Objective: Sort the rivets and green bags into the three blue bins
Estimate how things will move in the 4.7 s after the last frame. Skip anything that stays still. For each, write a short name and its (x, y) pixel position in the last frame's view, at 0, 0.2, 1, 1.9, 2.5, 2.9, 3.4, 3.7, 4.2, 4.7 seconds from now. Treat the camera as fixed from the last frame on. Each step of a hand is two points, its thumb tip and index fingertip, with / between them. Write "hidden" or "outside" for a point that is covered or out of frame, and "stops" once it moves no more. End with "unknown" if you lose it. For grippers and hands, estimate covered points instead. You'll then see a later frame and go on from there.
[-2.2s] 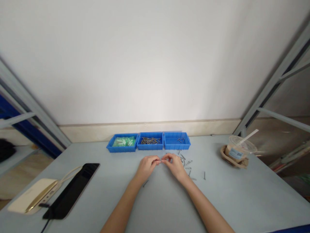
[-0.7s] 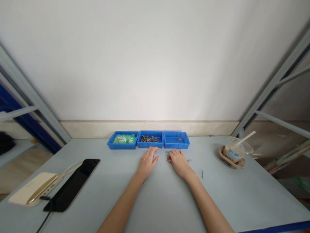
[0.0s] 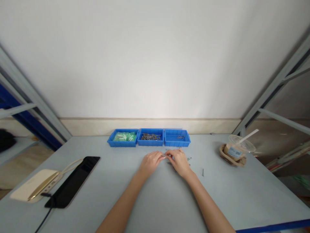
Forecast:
small white plastic sleeve: (162, 157) (162, 157) (161, 154) (163, 156) (164, 157) (153, 148) (162, 158) (163, 158) stops
left hand: (163, 157)/(163, 158) (163, 156)/(162, 160) (162, 155)/(161, 156) (163, 156)/(162, 163) (164, 156)/(161, 164) (154, 149)/(154, 159) (163, 158)/(161, 160) (164, 158)/(164, 160) (160, 156)/(160, 162) (162, 155)/(162, 162)
right hand: (166, 156)/(165, 156) (166, 157)/(164, 157) (171, 162)/(171, 161) (167, 157)/(166, 157) (166, 159)/(165, 158) (174, 135)/(174, 131) (170, 163)/(169, 164) (166, 156)/(165, 157) stops

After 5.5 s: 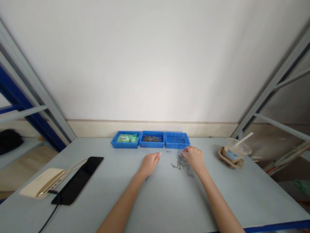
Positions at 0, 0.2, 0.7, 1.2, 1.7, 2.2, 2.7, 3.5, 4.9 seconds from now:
small white plastic sleeve: (160, 153) (162, 156) (163, 159) (164, 158) (161, 154) (164, 158) stops
dark metal rivet: hidden hidden (167, 157) (166, 156) (172, 139) hidden hidden hidden hidden
left hand: (160, 154)/(157, 163) (162, 156)/(160, 162) (164, 159)/(163, 160) (164, 157)/(163, 161) (161, 154)/(160, 160) (164, 157)/(163, 160) (164, 159)/(163, 161) (162, 156)/(161, 159) (163, 158)/(163, 157)
right hand: (183, 150)/(184, 151) (181, 156)/(181, 157) (167, 156)/(165, 158) (166, 158)/(164, 158) (173, 140)/(173, 142) (178, 157)/(177, 157) (168, 159)/(166, 159) (168, 153)/(168, 154) (167, 158)/(165, 158)

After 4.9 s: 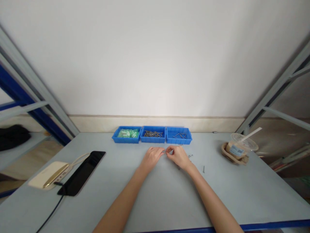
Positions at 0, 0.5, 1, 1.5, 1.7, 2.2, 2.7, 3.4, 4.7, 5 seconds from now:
dark metal rivet: (166, 151) (166, 151) (168, 138) hidden hidden hidden hidden hidden hidden hidden
dark metal rivet: hidden hidden hidden hidden (180, 149) (168, 153) (167, 153) (167, 152) hidden hidden
left hand: (164, 153)/(164, 152) (164, 152)/(163, 154) (161, 148)/(157, 157) (163, 150)/(159, 158) (163, 151)/(159, 158) (165, 155)/(164, 157) (164, 153)/(164, 155) (164, 152)/(163, 155) (164, 151)/(161, 160) (165, 152)/(162, 158)
right hand: (168, 153)/(165, 153) (167, 152)/(165, 152) (170, 139)/(169, 139) (182, 147)/(179, 147) (182, 149)/(180, 150) (166, 154)/(169, 151) (166, 154)/(167, 152) (168, 152)/(166, 154) (181, 146)/(181, 146) (180, 149)/(179, 150)

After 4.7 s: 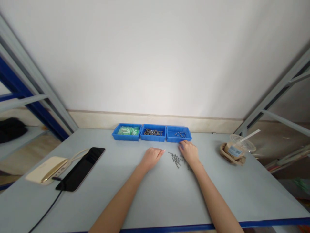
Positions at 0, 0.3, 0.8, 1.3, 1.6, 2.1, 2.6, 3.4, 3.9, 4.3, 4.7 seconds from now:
dark metal rivet: hidden (178, 149) (168, 152) (167, 152) (167, 151) (167, 151) (166, 148) hidden hidden hidden hidden
left hand: (164, 150)/(160, 158) (164, 151)/(161, 157) (165, 154)/(165, 154) (163, 152)/(163, 155) (163, 152)/(164, 153) (164, 151)/(163, 155) (162, 148)/(160, 156) (163, 150)/(162, 150) (166, 152)/(165, 154) stops
right hand: (181, 145)/(181, 146) (180, 149)/(178, 149) (167, 152)/(169, 148) (167, 154)/(167, 151) (167, 151)/(166, 152) (167, 152)/(165, 152) (168, 147)/(165, 148) (169, 153)/(168, 154) (168, 150)/(168, 151) (168, 152)/(166, 152) (168, 153)/(166, 152)

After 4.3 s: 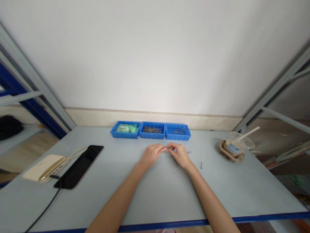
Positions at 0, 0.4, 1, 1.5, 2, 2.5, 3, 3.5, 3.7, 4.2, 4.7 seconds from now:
left hand: (164, 149)/(164, 150) (163, 148)/(162, 152) (161, 147)/(159, 153) (160, 144)/(160, 151) (162, 149)/(162, 150) (163, 149)/(163, 151) (164, 149)/(164, 150) (162, 148)/(162, 153) (162, 147)/(162, 152) (161, 146)/(162, 152) (164, 149)/(164, 148)
right hand: (167, 149)/(165, 150) (166, 150)/(165, 149) (165, 150)/(164, 149) (174, 129)/(173, 127) (172, 150)/(171, 150) (167, 151)/(165, 149) (168, 148)/(167, 149) (167, 149)/(165, 147) (167, 145)/(166, 145) (186, 145)/(185, 144) (179, 148)/(179, 149)

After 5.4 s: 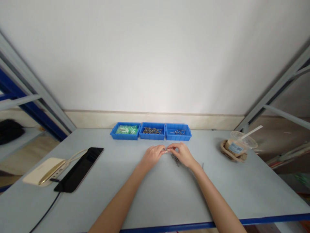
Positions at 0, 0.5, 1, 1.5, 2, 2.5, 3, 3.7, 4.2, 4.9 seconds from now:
small white plastic sleeve: (165, 151) (163, 147) (160, 146) (163, 150) (165, 152) (165, 151) (162, 147) (163, 149) (166, 154) (167, 154)
dark metal rivet: (203, 166) (203, 166) (203, 166) (192, 152) (168, 150) (168, 151) (173, 136) hidden hidden hidden
dark metal rivet: hidden hidden hidden hidden hidden hidden hidden (185, 151) (169, 152) (170, 153)
left hand: (165, 151)/(164, 153) (161, 147)/(163, 149) (159, 146)/(161, 150) (164, 150)/(164, 147) (165, 152)/(165, 151) (166, 151)/(164, 152) (162, 147)/(158, 156) (163, 148)/(159, 156) (166, 154)/(164, 156) (168, 154)/(165, 154)
right hand: (168, 150)/(166, 152) (168, 144)/(168, 145) (196, 155)/(193, 150) (192, 153)/(192, 155) (169, 149)/(167, 151) (169, 151)/(166, 152) (174, 137)/(172, 138) (185, 150)/(184, 151) (170, 152)/(169, 153) (171, 153)/(169, 154)

